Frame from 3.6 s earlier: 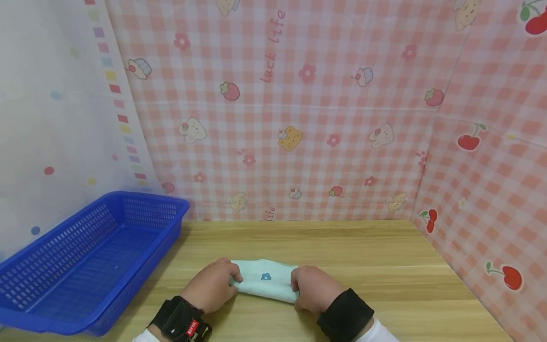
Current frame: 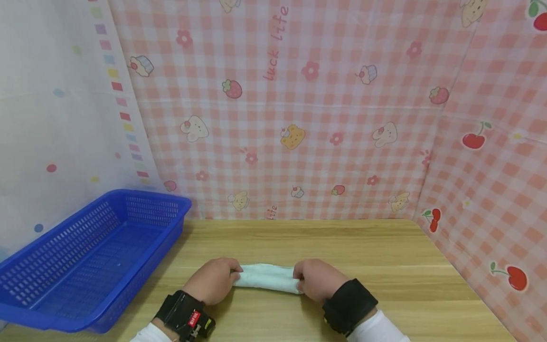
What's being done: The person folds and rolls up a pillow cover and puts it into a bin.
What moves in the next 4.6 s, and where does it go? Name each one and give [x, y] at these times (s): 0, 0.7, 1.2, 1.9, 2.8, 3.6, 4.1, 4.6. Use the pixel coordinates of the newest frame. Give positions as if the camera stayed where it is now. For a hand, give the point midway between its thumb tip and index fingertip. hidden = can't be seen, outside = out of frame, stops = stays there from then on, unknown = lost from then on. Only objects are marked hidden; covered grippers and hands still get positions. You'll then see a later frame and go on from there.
right hand: [294, 280] [295, 279] [291, 283] [293, 279] [289, 277] [288, 276] [288, 269] [285, 272]

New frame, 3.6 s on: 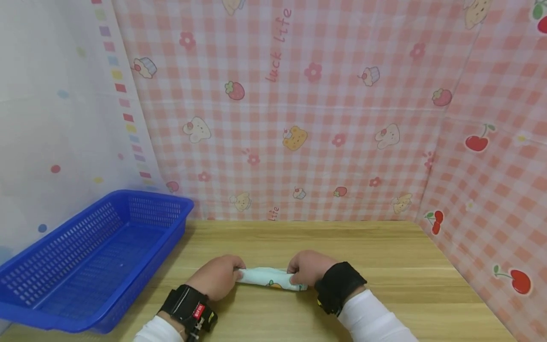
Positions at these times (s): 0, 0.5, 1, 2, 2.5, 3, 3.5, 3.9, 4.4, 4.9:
light mint patterned pillow cover: [268, 278] [267, 277] [266, 275] [267, 271] [267, 270] [267, 269] [268, 269] [268, 269] [265, 270] [256, 268]
left hand: [244, 268] [246, 266] [250, 269] [256, 263] [256, 260] [254, 263] [259, 263] [266, 262] [272, 265] [267, 267]

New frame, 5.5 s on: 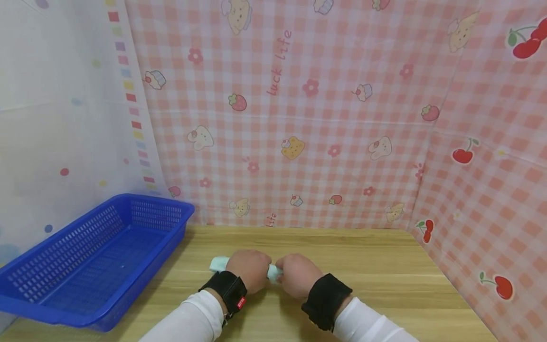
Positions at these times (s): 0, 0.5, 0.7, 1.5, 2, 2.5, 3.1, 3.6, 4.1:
light mint patterned pillow cover: [250, 269] [247, 268] [243, 266] [225, 241] [190, 219] [145, 214] [119, 227] [114, 237] [110, 249]
left hand: [262, 269] [259, 267] [258, 267] [238, 242] [209, 220] [174, 213] [143, 224] [137, 235] [133, 247]
right hand: [277, 274] [273, 274] [272, 266] [302, 249] [309, 247] [312, 245] stops

